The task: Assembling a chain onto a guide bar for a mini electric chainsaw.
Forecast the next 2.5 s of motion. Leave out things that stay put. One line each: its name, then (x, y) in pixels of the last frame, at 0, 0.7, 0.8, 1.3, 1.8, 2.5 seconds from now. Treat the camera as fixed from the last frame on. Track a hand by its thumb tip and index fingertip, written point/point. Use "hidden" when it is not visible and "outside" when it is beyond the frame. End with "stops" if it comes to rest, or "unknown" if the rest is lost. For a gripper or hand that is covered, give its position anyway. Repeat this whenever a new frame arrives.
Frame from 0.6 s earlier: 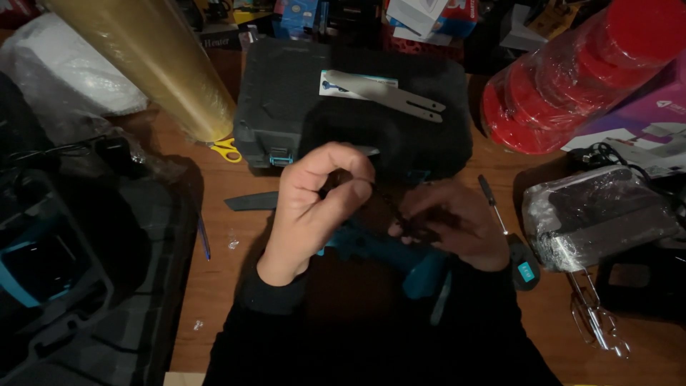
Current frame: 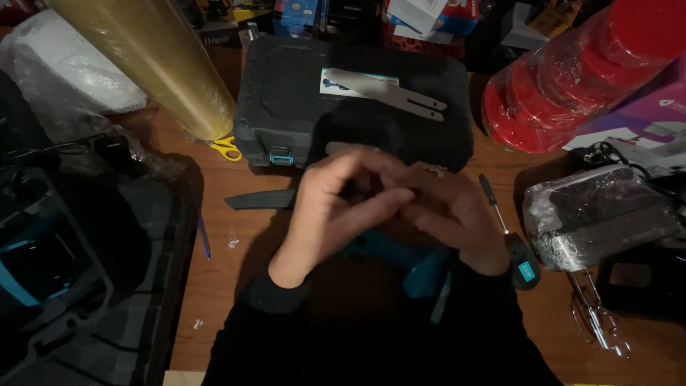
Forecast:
dark metal chainsaw chain: (394, 193) (398, 179) (403, 177) (421, 179) (405, 175) (406, 172)
left hand: (403, 196)/(400, 170) (393, 173)/(406, 153) (393, 169)/(402, 147) (402, 180)/(406, 159) (384, 154)/(392, 123) (386, 152)/(400, 127)
right hand: (411, 210)/(393, 183) (409, 207)/(401, 170) (410, 199)/(408, 185) (447, 163)/(443, 155) (439, 162)/(434, 157) (430, 163)/(428, 157)

